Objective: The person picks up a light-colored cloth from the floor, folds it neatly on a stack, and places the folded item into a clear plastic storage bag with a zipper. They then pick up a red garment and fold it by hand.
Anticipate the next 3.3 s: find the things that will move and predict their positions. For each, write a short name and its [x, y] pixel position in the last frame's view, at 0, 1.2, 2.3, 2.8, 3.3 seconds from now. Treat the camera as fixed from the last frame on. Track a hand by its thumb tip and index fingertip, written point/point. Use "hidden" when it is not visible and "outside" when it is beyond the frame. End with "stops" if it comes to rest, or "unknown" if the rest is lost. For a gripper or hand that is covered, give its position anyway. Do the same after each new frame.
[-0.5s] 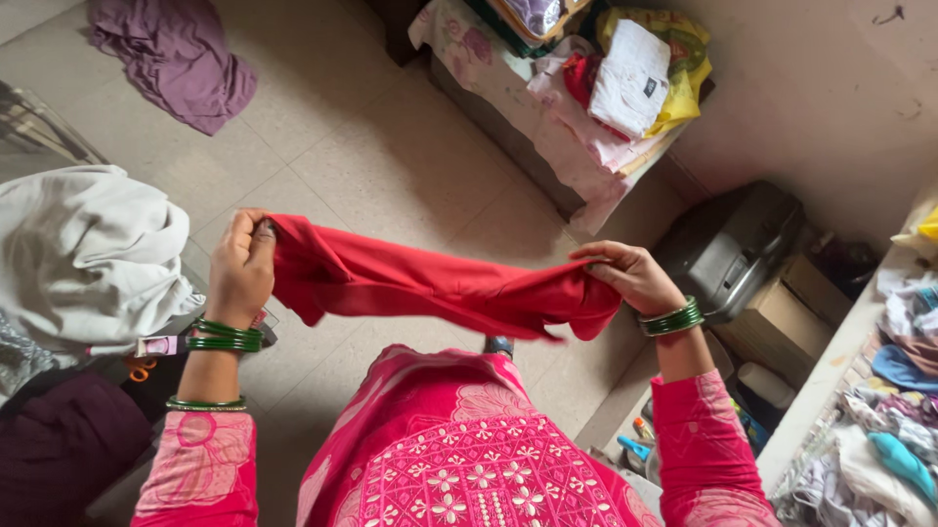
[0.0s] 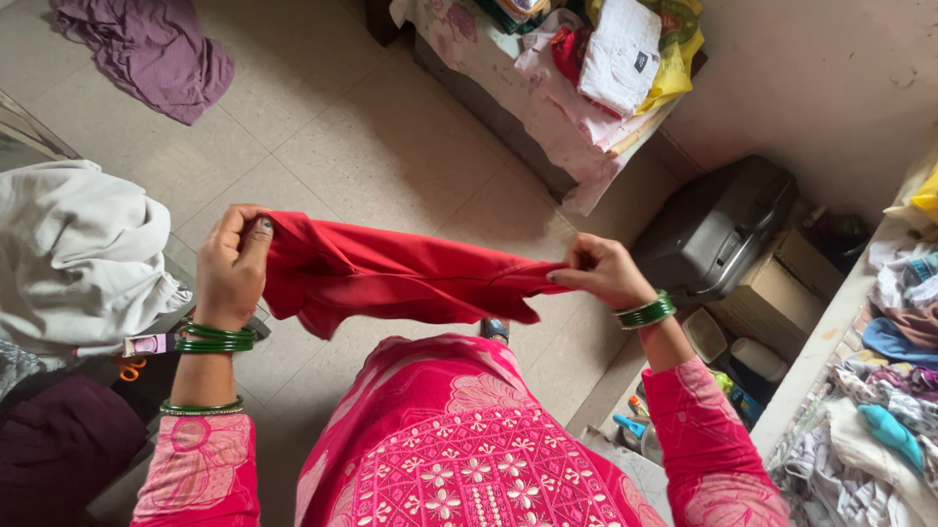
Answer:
red garment: [410, 275] [446, 261] [449, 316] [452, 198] [371, 235]
left hand: [263, 222]/[268, 218] [291, 252]/[286, 250] [329, 286]/[327, 289] [325, 170]/[331, 167] [251, 248]/[247, 240]
right hand: [554, 273]/[572, 272] [623, 230]/[631, 223] [565, 283]/[570, 287] [578, 190]/[580, 188] [424, 363]/[408, 354]

